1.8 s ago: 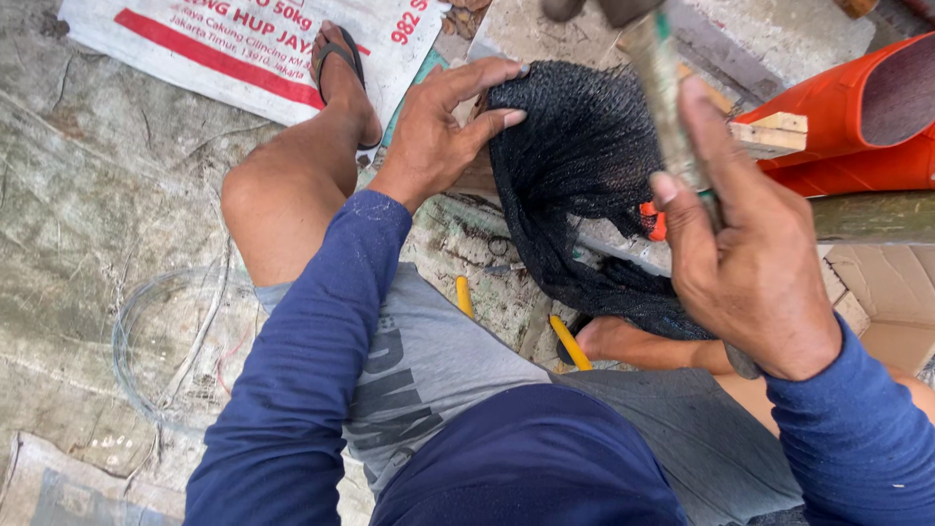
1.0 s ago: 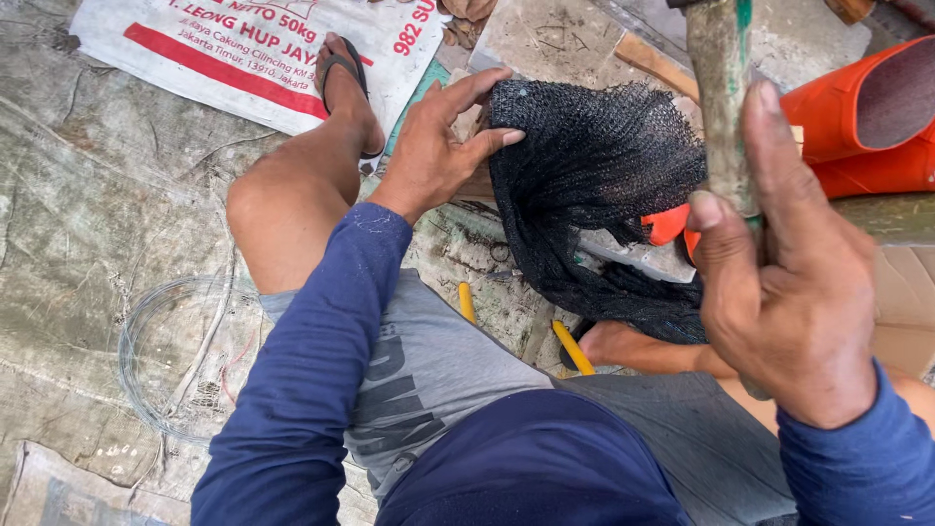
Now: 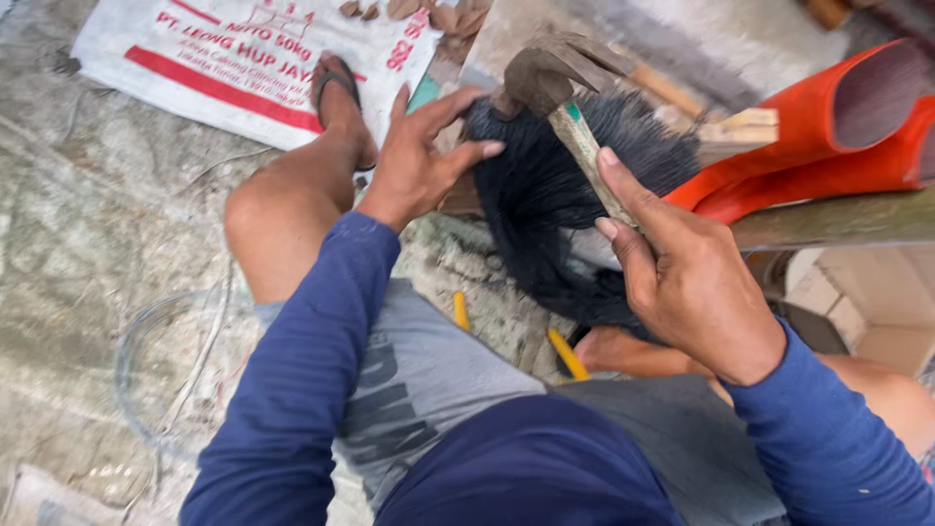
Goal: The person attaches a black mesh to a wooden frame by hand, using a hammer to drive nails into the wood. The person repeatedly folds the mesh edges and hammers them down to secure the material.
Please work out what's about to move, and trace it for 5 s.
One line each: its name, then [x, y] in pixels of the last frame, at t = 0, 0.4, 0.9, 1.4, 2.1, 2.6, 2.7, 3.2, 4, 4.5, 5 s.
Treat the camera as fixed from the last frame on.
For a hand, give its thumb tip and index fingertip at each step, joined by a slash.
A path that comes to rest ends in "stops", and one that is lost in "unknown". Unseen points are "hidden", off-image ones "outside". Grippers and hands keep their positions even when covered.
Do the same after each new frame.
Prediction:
claw hammer with wooden handle: [579, 134] [590, 132] [659, 114] [653, 125] [633, 124] [611, 132] [707, 112] [693, 113] [664, 129] [754, 130] [646, 185]
black mesh netting: [541, 190] [540, 197] [550, 179] [555, 181] [543, 195] [548, 204] [559, 174] [556, 181] [550, 189] [575, 175] [582, 152]
slatted wooden frame: [621, 153] [622, 154] [620, 135] [619, 131] [613, 145] [615, 155] [622, 133] [629, 136] [621, 142] [633, 135] [632, 114]
small metal nail: [505, 111] [505, 111] [505, 111] [505, 111] [505, 111] [505, 111] [505, 111] [505, 111] [505, 111] [611, 82] [610, 43]
left hand: [507, 156]/[499, 97] [510, 158]/[500, 98] [508, 152]/[495, 96] [511, 152]/[502, 97] [508, 158]/[495, 101] [509, 161]/[495, 101] [508, 160]/[497, 106] [505, 160]/[497, 107] [506, 165]/[494, 115] [495, 159]/[492, 111] [503, 125]/[493, 83]
right hand: [611, 232]/[604, 152] [620, 230]/[611, 152] [673, 229]/[683, 157] [657, 223]/[675, 140] [656, 230]/[673, 141] [643, 237]/[642, 153] [696, 209]/[733, 103] [678, 222]/[711, 136] [674, 215]/[698, 148] [741, 152]/[764, 126] [637, 200]/[645, 190]

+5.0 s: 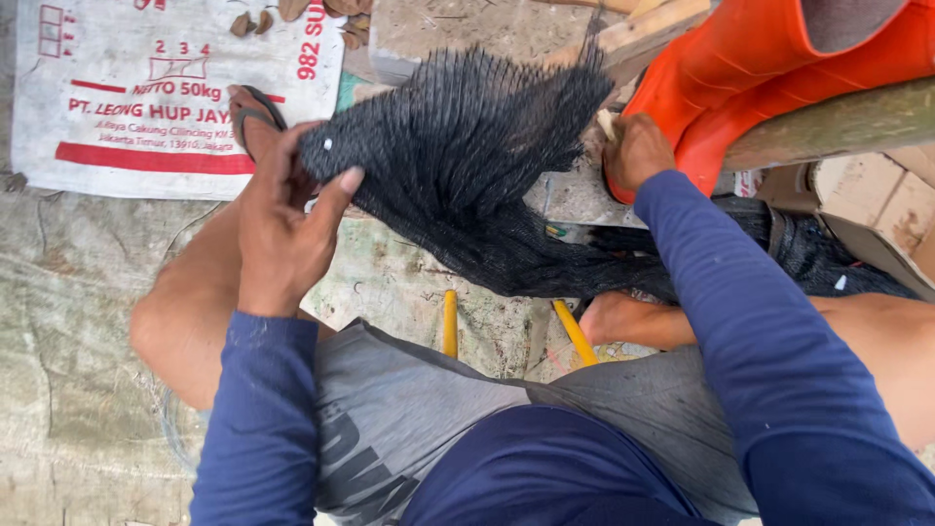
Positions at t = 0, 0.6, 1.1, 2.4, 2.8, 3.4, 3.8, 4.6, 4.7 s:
claw hammer with wooden handle: [608, 126] [608, 140] [608, 153] stops
black mesh netting: [467, 168] [467, 95] [452, 152] [488, 178] [499, 189] [496, 192] stops
slatted wooden frame: [511, 102] [512, 105] [484, 134] [503, 138] [515, 149] [500, 154] stops
small metal nail: [327, 143] outside hidden hidden hidden hidden hidden hidden hidden
left hand: [357, 178]/[331, 131] [318, 52]/outside [320, 76]/[329, 84] [423, 181]/[437, 183] [451, 206]/[457, 216] [462, 240]/[466, 238] [448, 219]/[457, 233] [401, 164]/[406, 166] [402, 163]/[407, 164]
right hand: [603, 146]/[612, 129] [591, 141]/[580, 131] [566, 173]/[558, 158] [535, 174]/[532, 148] [551, 165]/[557, 144] [477, 260]/[488, 232] [486, 259]/[464, 243] [477, 266]/[463, 234] [478, 269]/[463, 241]

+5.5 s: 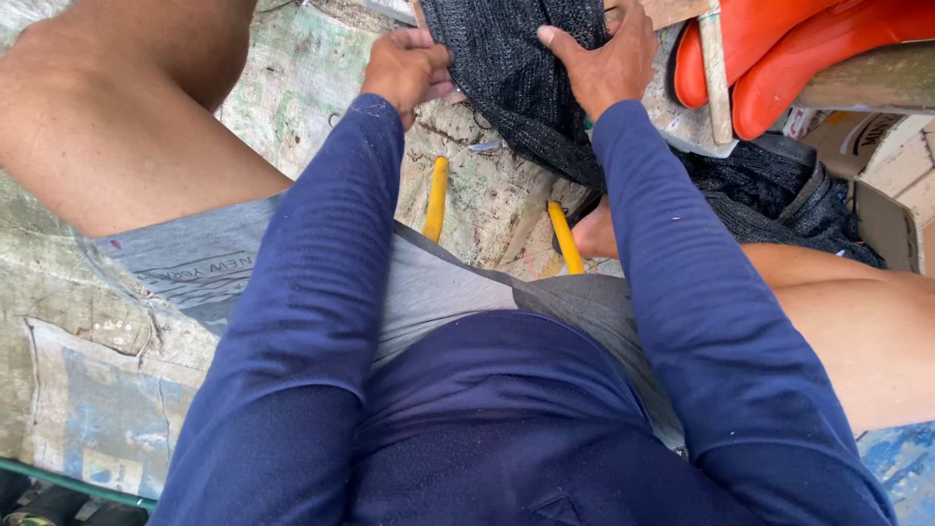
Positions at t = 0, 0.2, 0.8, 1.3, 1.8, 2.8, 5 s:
black mesh netting: [519, 80] [515, 79] [524, 74] [524, 82] [527, 84] [528, 62] [867, 116]
slatted wooden frame: [570, 22] [574, 22] [561, 15] [562, 26] [567, 22] [589, 14] outside
left hand: [445, 55]/[438, 45] [465, 79]/[461, 73] [463, 97]/[468, 96] [455, 108]/[463, 105] [455, 118]/[465, 119] [465, 120]/[463, 115] unknown
right hand: [548, 40]/[617, 6] [541, 54]/[586, 20] [552, 46]/[558, 33] [563, 49]/[576, 22] [558, 51]/[597, 1] [479, 151]/[486, 109] unknown

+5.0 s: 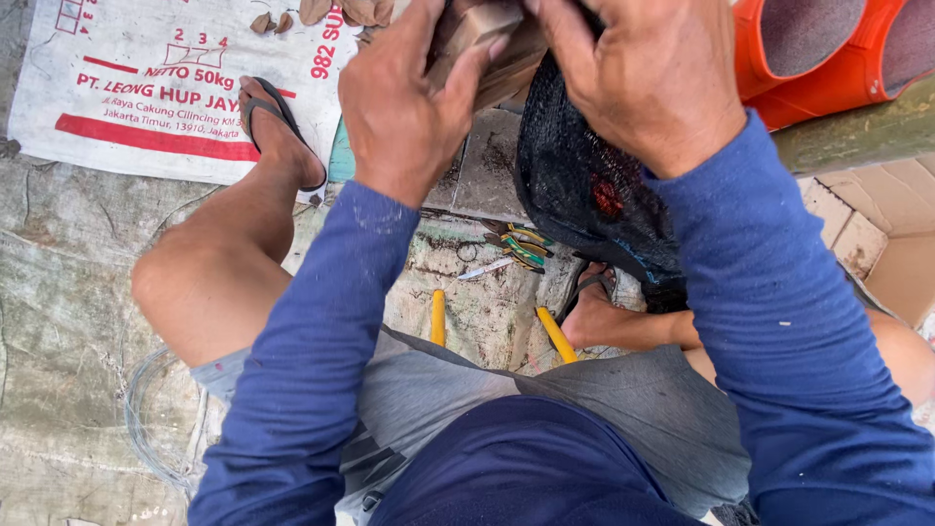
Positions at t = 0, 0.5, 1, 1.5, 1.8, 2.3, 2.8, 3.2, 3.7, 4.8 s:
black mesh netting: [592, 175] [456, 187] [427, 200] [410, 115] [425, 108] [447, 124] [447, 90] [437, 86] [435, 94] [440, 81]
slatted wooden frame: [489, 44] [423, 120] [388, 129] [416, 126] [415, 133] [471, 85] [486, 42] [478, 33] [480, 39] [478, 18]
left hand: [487, 47]/outside [384, 124]/[340, 86] [370, 134]/[310, 97] [354, 138]/[315, 87] [378, 132]/[331, 91] [378, 143]/[344, 101] [376, 136]/[339, 96] [367, 134]/[337, 90] [372, 156]/[339, 112] [384, 136]/[340, 90]
right hand: [563, 21]/[566, 8] [409, 142]/[396, 119] [385, 139]/[379, 125] [379, 168]/[359, 142] [393, 170]/[371, 138] [615, 80]/[615, 78] [588, 118]/[602, 115] [562, 96]/[566, 103] [626, 89]/[629, 89] [613, 90]/[619, 87]

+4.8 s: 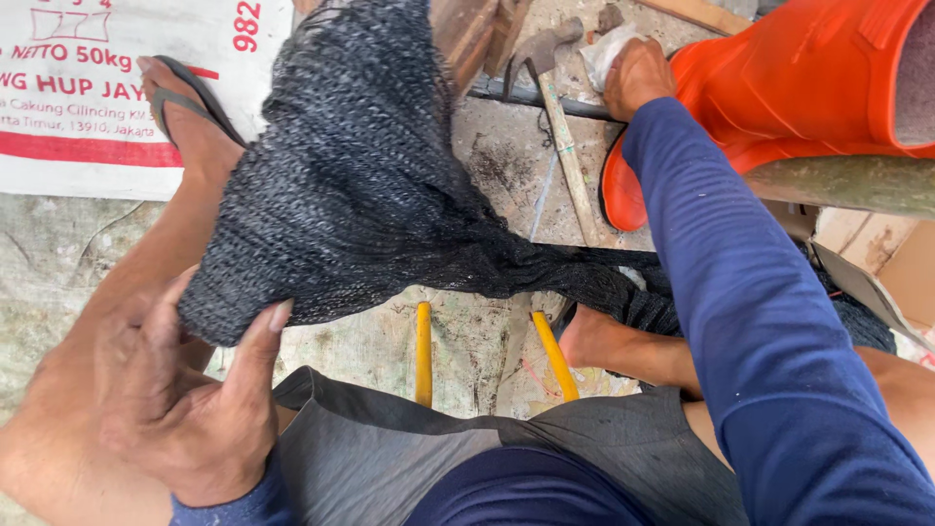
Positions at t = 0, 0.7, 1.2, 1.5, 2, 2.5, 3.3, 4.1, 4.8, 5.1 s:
black mesh netting: [365, 197] [306, 254] [245, 330] [254, 356] [246, 380] [252, 392] [290, 415] [286, 428] [375, 435] [335, 315]
slatted wooden frame: [416, 88] [319, 187] [236, 276] [250, 280] [219, 300] [195, 307] [217, 322] [205, 337] [273, 354] [336, 275]
small metal nail: hidden hidden [264, 329] [139, 405] [143, 372] [134, 373] [143, 362] [142, 373] [162, 361] [170, 356]
left hand: [285, 308]/[193, 265] [269, 337]/[161, 315] [262, 377]/[149, 355] [264, 375]/[158, 355] [258, 370]/[115, 358] [243, 358]/[127, 375] [238, 369]/[138, 367] [215, 367]/[128, 383] [208, 365]/[181, 380] [197, 352]/[186, 373]
right hand: [613, 69]/[621, 63] [644, 70]/[647, 58] [301, 335]/[245, 297] [170, 408]/[135, 398] [164, 371]/[149, 363] [148, 365]/[142, 369] [155, 368]/[116, 371] [152, 378]/[142, 381] [265, 347]/[237, 335] [596, 66]/[611, 62]

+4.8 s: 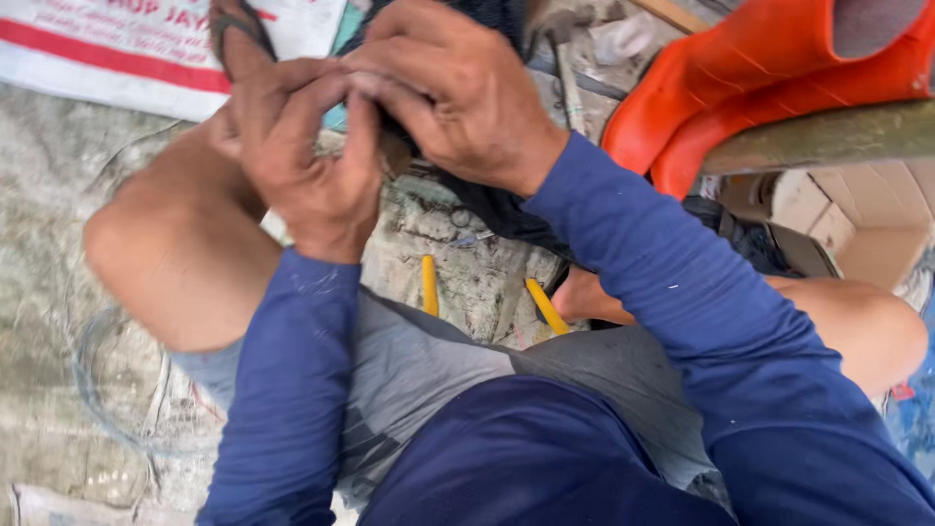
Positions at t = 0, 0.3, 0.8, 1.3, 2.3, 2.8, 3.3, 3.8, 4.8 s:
claw hammer with wooden handle: [568, 85] [568, 85] [566, 72] [741, 62] [426, 165] [454, 194] [455, 170] [478, 212] [649, 201]
black mesh netting: [482, 190] [465, 82] [436, 47] [421, 63] [415, 148] [432, 155] [432, 130] [444, 62] [458, 91]
slatted wooden frame: [424, 88] [478, 39] outside outside [432, 17] [451, 12] [455, 21] [462, 31] [449, 27]
small metal nail: [337, 73] [348, 72] [342, 80] [355, 96] [346, 126] [364, 114] [360, 122] [368, 119] [385, 114]
left hand: [365, 94]/[352, 88] [355, 86]/[344, 100] [361, 98]/[347, 92] [371, 115]/[352, 104] [368, 129]/[355, 121] [379, 125]/[363, 118] [382, 131]/[359, 120] [406, 141]/[306, 70] [411, 133]/[306, 66]
right hand: [409, 94]/[397, 69] [625, 20]/[636, 21] [575, 111]/[592, 103] [805, 85]/[765, 115] [605, 262]/[587, 184] [606, 249]/[591, 180] [610, 243]/[607, 163] [589, 281]/[568, 217] [600, 265]/[588, 212]

